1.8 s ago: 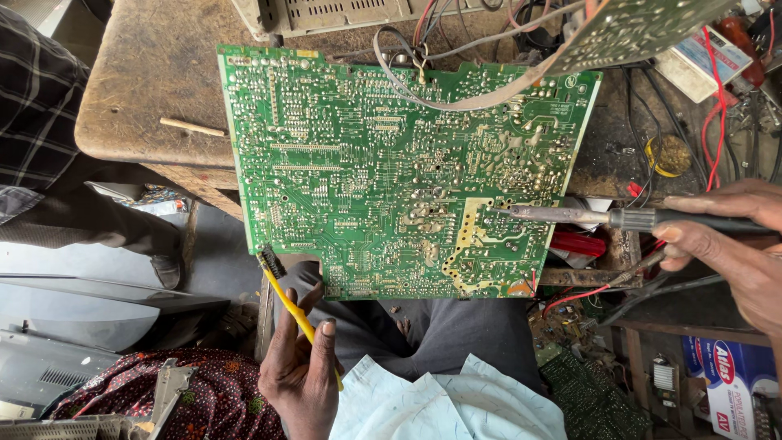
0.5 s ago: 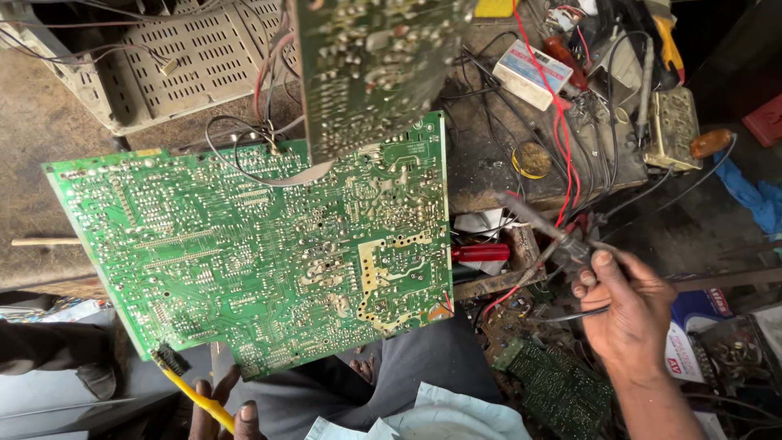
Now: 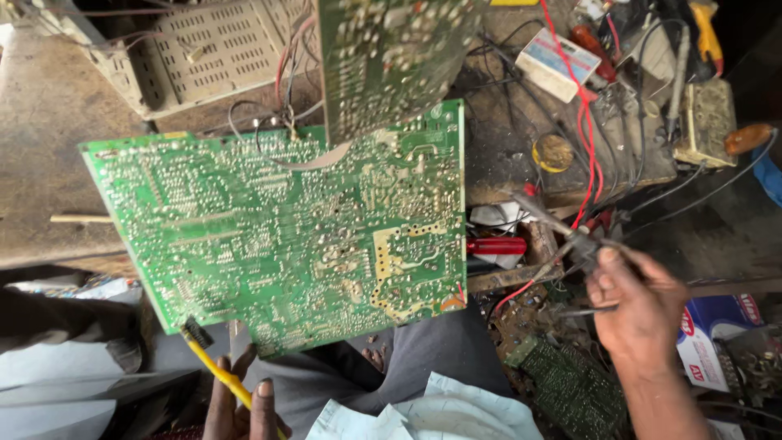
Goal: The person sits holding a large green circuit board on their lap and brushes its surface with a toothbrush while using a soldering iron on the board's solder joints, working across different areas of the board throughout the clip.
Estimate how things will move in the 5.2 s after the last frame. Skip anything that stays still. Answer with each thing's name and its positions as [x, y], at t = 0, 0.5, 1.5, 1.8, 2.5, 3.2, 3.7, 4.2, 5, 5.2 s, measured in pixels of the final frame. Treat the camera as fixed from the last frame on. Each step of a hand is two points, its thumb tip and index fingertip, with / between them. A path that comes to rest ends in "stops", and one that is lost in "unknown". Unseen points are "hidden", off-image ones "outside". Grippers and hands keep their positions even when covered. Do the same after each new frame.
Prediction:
yellow toothbrush: [233, 385] [246, 380] [249, 374] [252, 374] [252, 375] [251, 376] [253, 375] [250, 388] [342, 342] [354, 330]
soldering iron: [584, 247] [562, 263] [529, 231] [531, 219] [526, 233] [509, 255] [522, 216] stops
left hand: [261, 384]/[215, 361] [273, 381]/[228, 354] [277, 378]/[237, 353] [281, 379]/[239, 354] [281, 378]/[239, 351] [281, 378]/[238, 352] [285, 377]/[243, 351] [281, 389]/[235, 370] [362, 359]/[326, 319] [375, 347]/[342, 306]
right hand: [602, 256]/[603, 247] [588, 276]/[590, 262] [555, 238]/[555, 224] [556, 218]/[554, 200] [548, 239]/[548, 223] [529, 262]/[526, 244] [543, 216]/[544, 202] stops

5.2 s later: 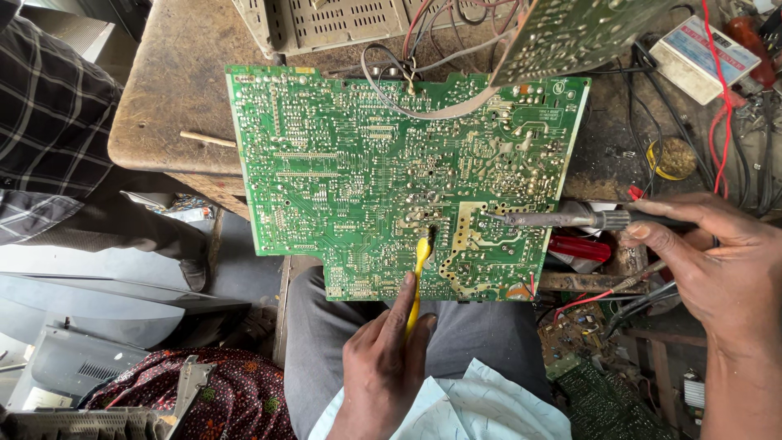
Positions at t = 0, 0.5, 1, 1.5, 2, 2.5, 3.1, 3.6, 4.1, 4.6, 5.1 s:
yellow toothbrush: [414, 299] [446, 260] [474, 240] [516, 284] [386, 285] [360, 309] [409, 293] [422, 294] [450, 262] [469, 241] [518, 285]
soldering iron: [613, 220] [607, 235] [597, 237] [748, 237] [617, 260] [603, 260] [577, 278] [562, 286] [559, 286] [560, 284] [692, 295]
left hand: [430, 321]/[408, 273] [454, 291]/[435, 244] [460, 292]/[462, 239] [489, 292]/[492, 240] [401, 314]/[380, 266] [373, 330]/[351, 287] [420, 321]/[399, 272] [435, 319]/[413, 268] [456, 294]/[438, 244] [461, 298]/[460, 241] [464, 317]/[485, 269]
right hand: [638, 225]/[644, 210] [624, 241]/[631, 224] [620, 252]/[626, 236] [765, 283]/[751, 288] [644, 275]/[648, 263] [622, 271]/[628, 257] [590, 293]/[600, 273] [574, 303]/[583, 286] [571, 303]/[581, 286] [575, 301]/[584, 285] [703, 320]/[710, 315]

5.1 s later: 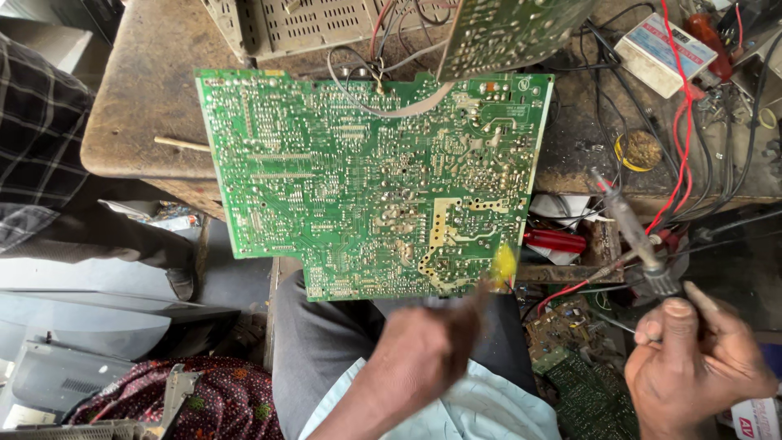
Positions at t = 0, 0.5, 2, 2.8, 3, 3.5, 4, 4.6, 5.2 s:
yellow toothbrush: [495, 277] [353, 281] [434, 247] [450, 232] [453, 234] [491, 277] [341, 327] [331, 331] [332, 329]
soldering iron: [661, 281] [567, 277] [564, 253] [559, 256] [565, 260] [641, 273] [585, 285] [564, 273] [526, 279]
left hand: [444, 312]/[462, 263] [370, 302]/[340, 260] [446, 288]/[426, 240] [446, 287]/[438, 237] [449, 289]/[447, 237] [474, 318]/[476, 268] [359, 347]/[332, 305] [347, 350]/[322, 309] [349, 350]/[323, 308]
right hand: [672, 304]/[678, 300] [586, 291]/[593, 277] [579, 264]/[590, 249] [571, 266]/[584, 253] [596, 269]/[608, 257] [660, 287]/[672, 284] [601, 303]/[627, 284] [575, 297]/[595, 276] [541, 316]/[550, 281]

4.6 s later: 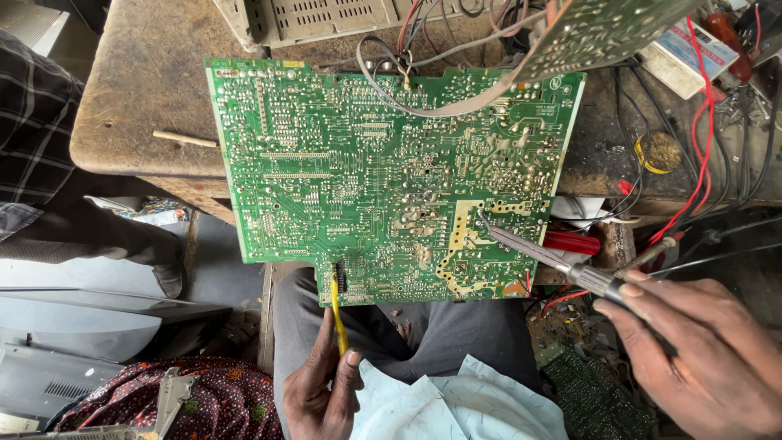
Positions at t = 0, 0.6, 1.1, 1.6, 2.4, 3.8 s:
yellow toothbrush: [341, 335] [342, 334] [371, 323] [408, 293] [469, 237] [305, 349]
soldering iron: [594, 280] [560, 288] [561, 282] [554, 287] [599, 282] [613, 244]
left hand: [359, 355]/[331, 312] [360, 354]/[333, 312] [386, 346]/[360, 300] [422, 323]/[400, 272] [456, 302]/[463, 247] [312, 366]/[298, 324]
right hand: [603, 304]/[630, 285] [574, 325]/[590, 291] [575, 324]/[598, 287] [563, 317]/[585, 287] [637, 313]/[654, 291] [646, 250]/[643, 243]

